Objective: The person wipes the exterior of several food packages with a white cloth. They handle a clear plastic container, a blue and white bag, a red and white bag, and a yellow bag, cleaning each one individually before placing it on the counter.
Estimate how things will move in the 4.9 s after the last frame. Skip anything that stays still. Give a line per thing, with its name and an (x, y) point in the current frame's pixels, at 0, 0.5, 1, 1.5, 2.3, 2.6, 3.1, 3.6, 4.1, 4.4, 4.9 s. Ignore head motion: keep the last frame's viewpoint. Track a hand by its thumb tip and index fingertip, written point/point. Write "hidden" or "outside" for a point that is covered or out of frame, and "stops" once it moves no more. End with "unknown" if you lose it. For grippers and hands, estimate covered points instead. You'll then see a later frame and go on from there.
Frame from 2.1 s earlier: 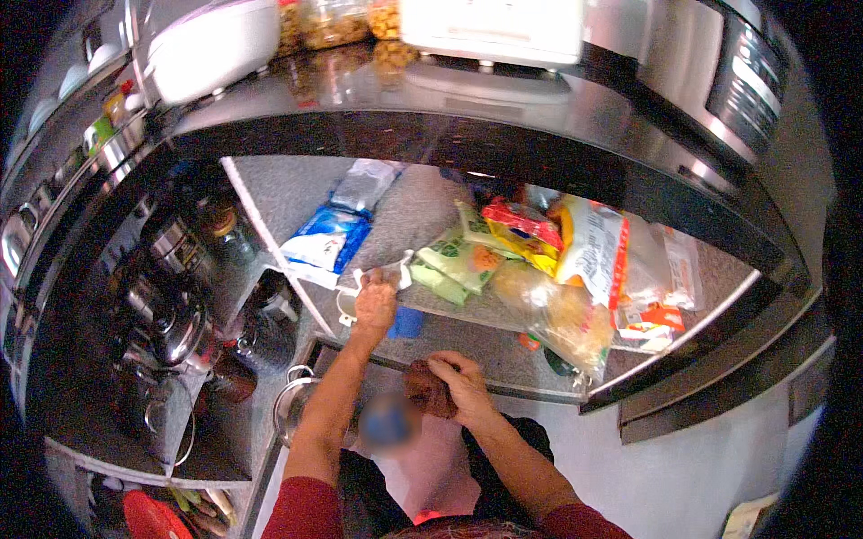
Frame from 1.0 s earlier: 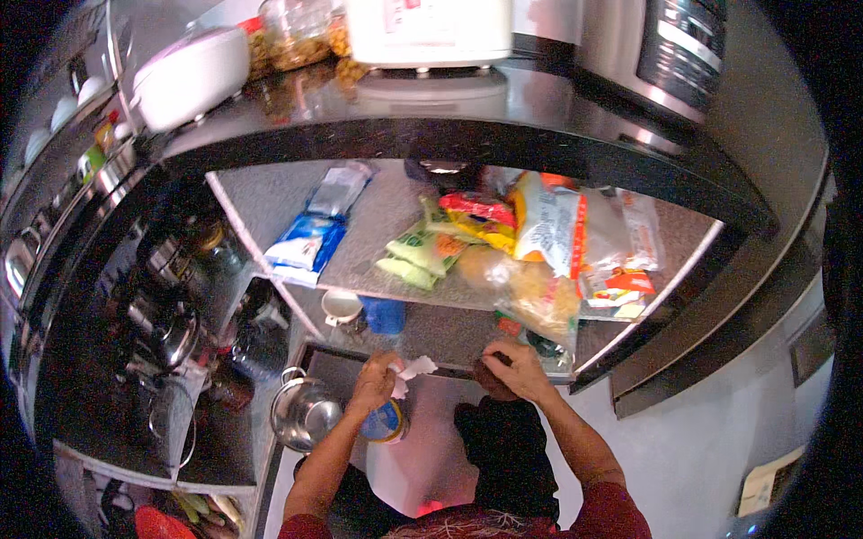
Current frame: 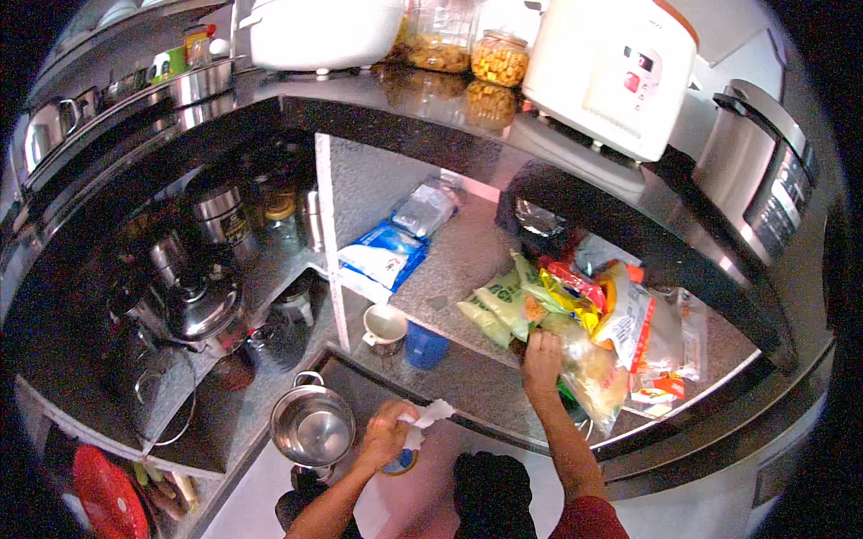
white cloth: (425, 419) (442, 427) (588, 252) (587, 256) (380, 442) (342, 401) (324, 388) (355, 377) (399, 341) (358, 397) (370, 387)
red and white noodle bag: (576, 284) (576, 284) (576, 284) (571, 262) (374, 384) (373, 373) (368, 393) (362, 398) (373, 406) (378, 392) (380, 440)
left hand: (403, 423)/(415, 414) (437, 417)/(439, 399) (442, 409)/(445, 403) (422, 402)/(425, 398) (357, 401)/(376, 382) (359, 414)/(365, 383) (377, 419)/(367, 386) (379, 419)/(367, 380) (374, 422)/(363, 381) (317, 386)/(357, 367) (384, 437)/(387, 397)
right hand: (530, 345)/(537, 338) (438, 430)/(434, 384) (567, 280)/(589, 243) (583, 270)/(594, 261) (402, 456)/(379, 441) (369, 415)/(361, 389) (352, 401)/(334, 386) (360, 387)/(364, 371) (404, 353)/(404, 334) (355, 413)/(339, 405) (379, 395)/(374, 380)

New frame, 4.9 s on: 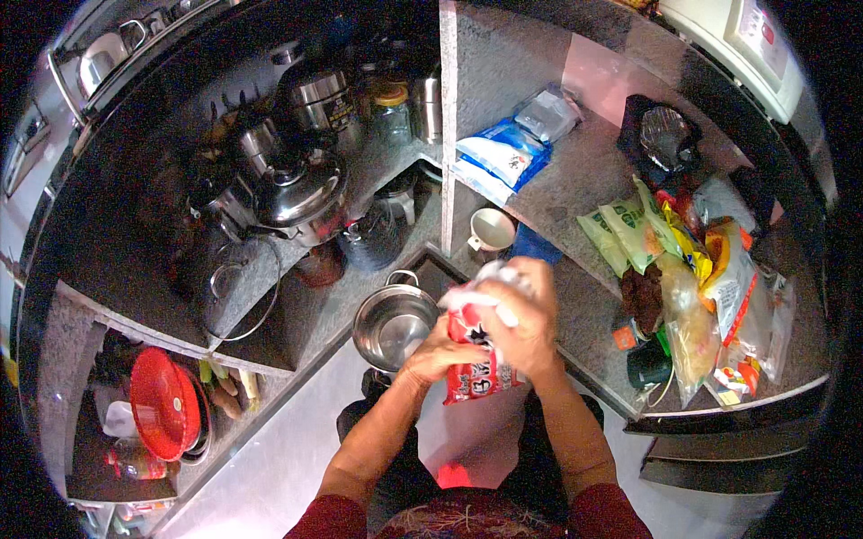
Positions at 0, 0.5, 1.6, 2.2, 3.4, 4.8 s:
white cloth: (483, 290) (494, 305) (478, 281) (492, 272) (538, 261) (498, 287)
red and white noodle bag: (475, 353) (478, 355) (469, 337) (464, 316) (478, 306) (474, 280)
left hand: (482, 350)/(491, 306) (503, 358)/(498, 310) (439, 290)/(472, 287) (461, 308)/(461, 289) (465, 303)/(468, 285) (463, 308)/(463, 273)
right hand: (490, 301)/(489, 282) (488, 303)/(497, 293) (479, 293)/(478, 279) (497, 287)/(496, 268) (537, 264)/(541, 240) (485, 310)/(505, 268)

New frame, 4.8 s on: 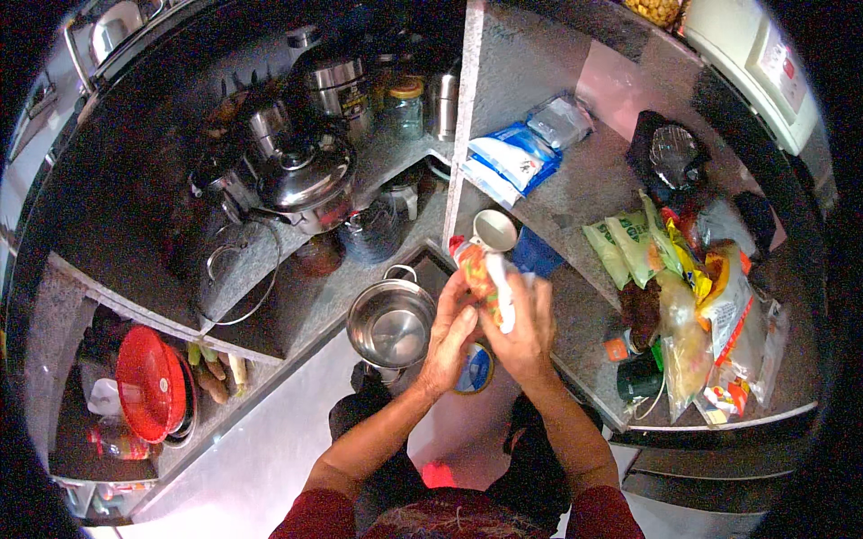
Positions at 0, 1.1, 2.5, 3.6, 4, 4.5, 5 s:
white cloth: (502, 290) (457, 280) (427, 354) (462, 272) (446, 313) (528, 293) (576, 267)
red and white noodle bag: (477, 280) (474, 322) (458, 282) (482, 320) (458, 274) (487, 281) (477, 276)
left hand: (466, 309)/(467, 273) (438, 309)/(461, 292) (398, 280)/(435, 264) (433, 294)/(470, 282) (404, 285)/(450, 274) (452, 289)/(434, 263) (466, 300)/(462, 282)
right hand: (486, 311)/(511, 272) (469, 299)/(462, 274) (453, 358)/(444, 340) (477, 299)/(470, 269) (460, 341)/(458, 308) (503, 318)/(516, 280) (559, 285)/(574, 262)

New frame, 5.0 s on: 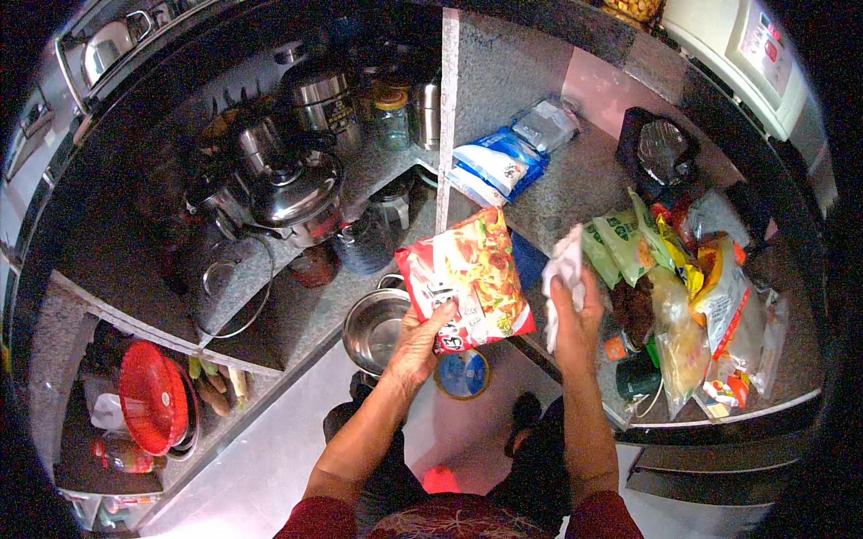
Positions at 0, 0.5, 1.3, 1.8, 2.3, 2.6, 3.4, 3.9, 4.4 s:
white cloth: (564, 269) (519, 265) (511, 292) (518, 294) (517, 293) (519, 295) (495, 340) (482, 335) (472, 307)
red and white noodle bag: (465, 283) (474, 304) (464, 285) (466, 286) (468, 289) (475, 287) (454, 272) (456, 267) (536, 174)
blue and white bag: (500, 163) (500, 163) (500, 163) (497, 167) (493, 166) (504, 165) (507, 160) (516, 186) (516, 186)
left hand: (455, 307)/(452, 289) (469, 326)/(463, 304) (427, 300)/(450, 289) (430, 303)/(451, 293) (436, 305)/(453, 296) (441, 303)/(458, 295) (420, 291)/(439, 280) (433, 287)/(441, 272) (449, 299)/(450, 289)
right hand: (547, 288)/(562, 265) (512, 293)/(511, 266) (519, 226)/(509, 228) (524, 174)/(529, 178) (517, 177)/(519, 184) (520, 169)/(525, 171) (480, 184)/(500, 152) (503, 275)/(494, 259) (562, 186)/(572, 167)

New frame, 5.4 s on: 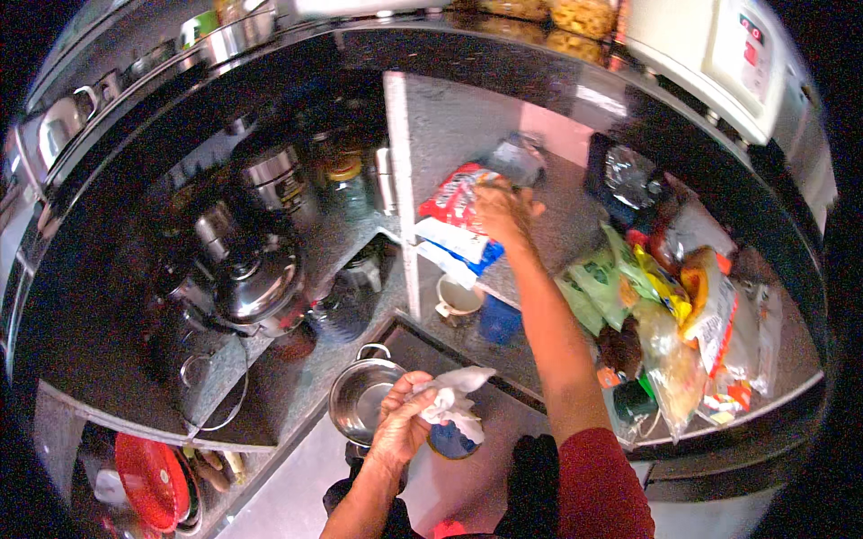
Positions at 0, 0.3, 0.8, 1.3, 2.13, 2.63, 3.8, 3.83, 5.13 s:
white cloth: (454, 398) (440, 385) (639, 263) (674, 263) (591, 317) (454, 427) (384, 391) (395, 376) (413, 440)
yellow noodle bag: (662, 283) (662, 283) (651, 270) (643, 261) (526, 316) (403, 386) (460, 382) (460, 383) (432, 385)
left hand: (422, 394)/(420, 379) (420, 381)/(417, 363) (465, 396)/(460, 377) (467, 395)/(462, 379) (456, 388)/(481, 359) (394, 397)/(407, 364) (441, 421)/(421, 375) (442, 423)/(422, 374) (366, 377)/(414, 362)
right hand: (468, 203)/(471, 186) (436, 326)/(430, 281) (632, 294)/(649, 252) (666, 281)/(668, 274) (587, 331)/(591, 301) (456, 446)/(440, 441) (395, 413)/(377, 394) (403, 404)/(386, 383) (432, 439)/(409, 427)

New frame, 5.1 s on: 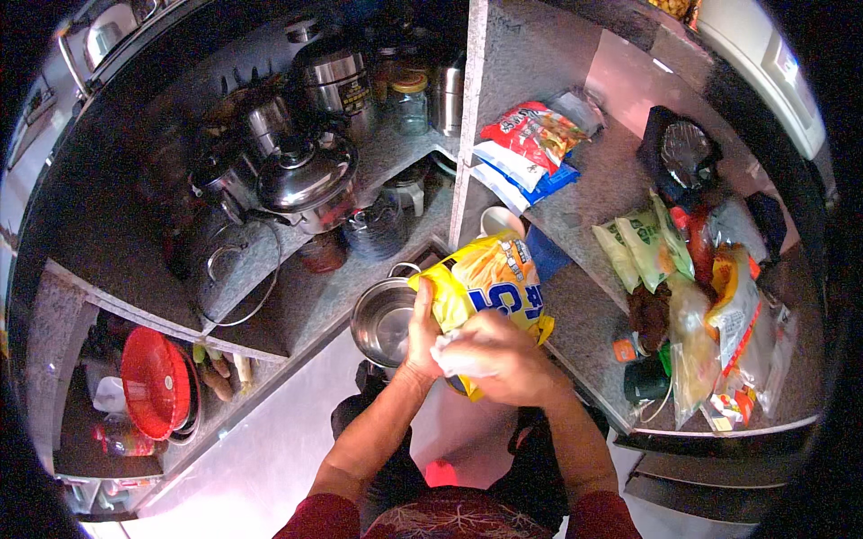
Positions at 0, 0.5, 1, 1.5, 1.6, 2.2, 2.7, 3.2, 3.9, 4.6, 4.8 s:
white cloth: (452, 353) (452, 305) (540, 261) (553, 295) (548, 294) (574, 272) (571, 273) (566, 270) (475, 299) (522, 266) (471, 302)
yellow noodle bag: (485, 296) (480, 291) (485, 317) (470, 311) (474, 322) (478, 324) (481, 326) (487, 322) (489, 333) (472, 316) (470, 302)
left hand: (414, 282)/(465, 278) (422, 287)/(456, 276) (452, 329)/(469, 291) (424, 322)/(446, 278) (432, 331)/(457, 283) unknown
right hand: (470, 356)/(451, 337) (452, 334)/(442, 315) (545, 283)/(548, 249) (567, 312)/(559, 281) (556, 325)/(542, 295) (577, 283)/(585, 252) (571, 294)/(579, 255) (559, 287)/(566, 263) (465, 324)/(471, 299) (521, 288)/(520, 256) (473, 327)/(461, 305)

